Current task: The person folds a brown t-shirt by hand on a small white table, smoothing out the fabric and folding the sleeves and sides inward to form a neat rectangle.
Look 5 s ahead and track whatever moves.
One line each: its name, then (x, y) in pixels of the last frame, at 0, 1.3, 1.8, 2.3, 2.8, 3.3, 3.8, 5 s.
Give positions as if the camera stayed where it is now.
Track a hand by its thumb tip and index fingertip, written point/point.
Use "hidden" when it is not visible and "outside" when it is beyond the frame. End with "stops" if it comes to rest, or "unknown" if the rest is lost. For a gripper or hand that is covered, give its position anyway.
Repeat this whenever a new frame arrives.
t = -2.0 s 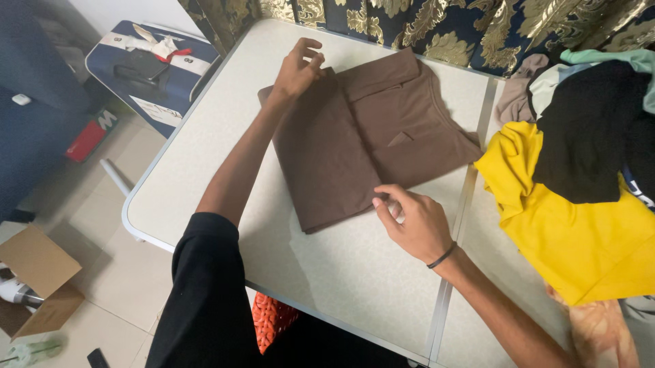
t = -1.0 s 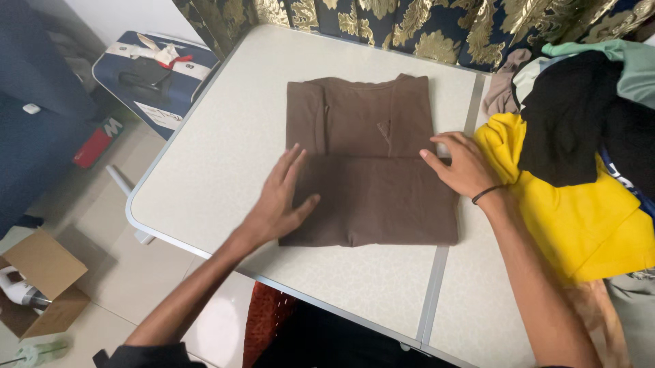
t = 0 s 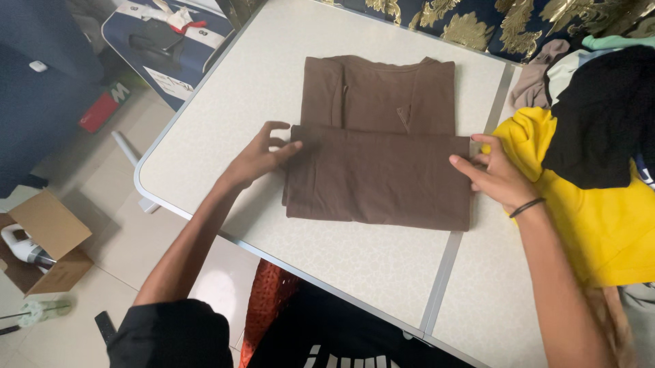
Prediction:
left hand: (300, 145)/(285, 126) (296, 147)/(283, 146) (292, 137)/(292, 144) (296, 159)/(282, 138) (289, 174)/(280, 147) (363, 203)/(356, 159) (323, 184)/(312, 144) (307, 239)/(312, 193)
right hand: (454, 164)/(475, 141) (449, 156)/(458, 158) (457, 149)/(459, 140) (449, 163)/(459, 141) (451, 186)/(461, 151) (370, 186)/(375, 152) (413, 176)/(432, 143) (432, 238)/(445, 189)

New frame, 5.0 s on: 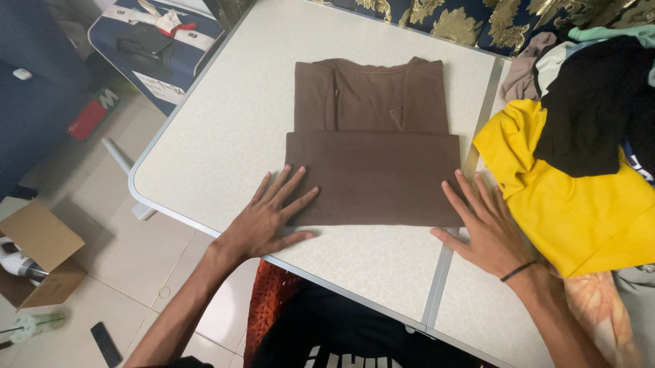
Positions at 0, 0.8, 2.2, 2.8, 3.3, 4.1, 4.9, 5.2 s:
brown t-shirt: (372, 144) (373, 163) (369, 140) (371, 141) (371, 141) (368, 142) (383, 142) (382, 146)
left hand: (311, 238)/(315, 192) (278, 172)/(280, 183) (355, 135)/(342, 103) (360, 143)/(351, 111) (330, 146)/(323, 113) (320, 201)/(329, 139) (294, 143)/(306, 123) (300, 79)/(307, 74)
right hand: (436, 235)/(448, 185) (484, 179)/(486, 168) (400, 127)/(415, 103) (386, 138)/(393, 113) (389, 155)/(402, 122) (410, 196)/(417, 145) (464, 151)/(468, 133) (473, 103)/(468, 91)

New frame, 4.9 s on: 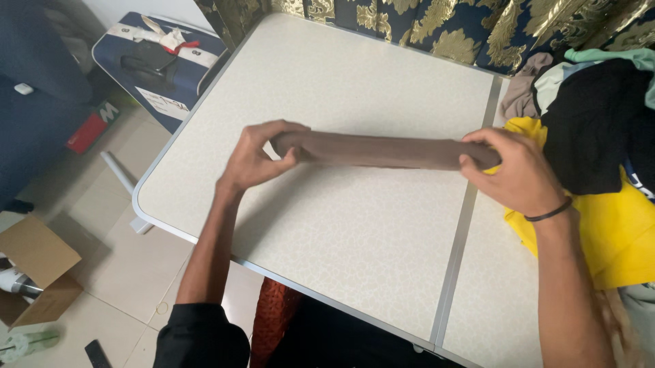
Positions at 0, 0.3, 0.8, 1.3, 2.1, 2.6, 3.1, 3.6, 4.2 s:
brown t-shirt: (384, 151) (382, 155) (375, 152) (376, 150) (375, 151) (374, 150) (356, 176) (359, 163) (383, 159)
left hand: (296, 153)/(308, 133) (302, 91)/(308, 86) (339, 134)/(330, 101) (353, 169)/(354, 128) (336, 203)/(355, 141) (317, 138)/(308, 139) (323, 146)/(310, 155) (320, 156)/(303, 152) (309, 124)/(305, 116)
right hand: (462, 160)/(466, 143) (469, 114)/(464, 102) (413, 142)/(424, 118) (394, 165)/(399, 134) (400, 161)/(406, 133) (424, 157)/(433, 155) (367, 169)/(366, 168) (352, 116)/(348, 105) (441, 133)/(438, 110)

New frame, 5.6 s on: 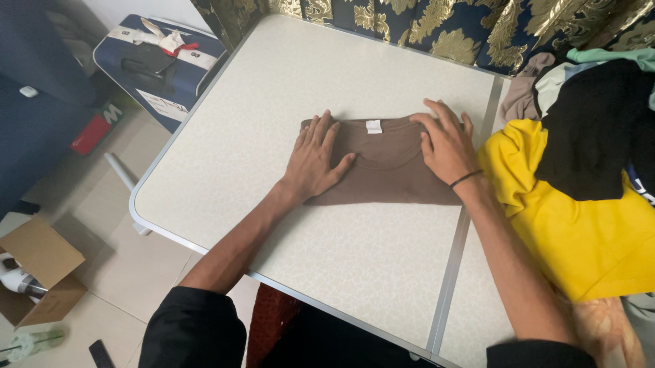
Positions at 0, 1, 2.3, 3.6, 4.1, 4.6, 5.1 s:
brown t-shirt: (380, 162) (385, 160) (389, 161) (382, 158) (382, 159) (387, 157) (392, 156)
left hand: (352, 156)/(334, 123) (359, 156)/(336, 116) (312, 126)/(307, 114) (336, 144)/(320, 123) (338, 152)/(319, 121) (358, 163)/(338, 120) (322, 128)/(305, 105)
right hand: (424, 136)/(416, 120) (423, 141)/(421, 122) (462, 134)/(467, 123) (443, 133)/(446, 133) (438, 135)/(451, 116) (422, 146)/(448, 114) (455, 132)/(472, 117)

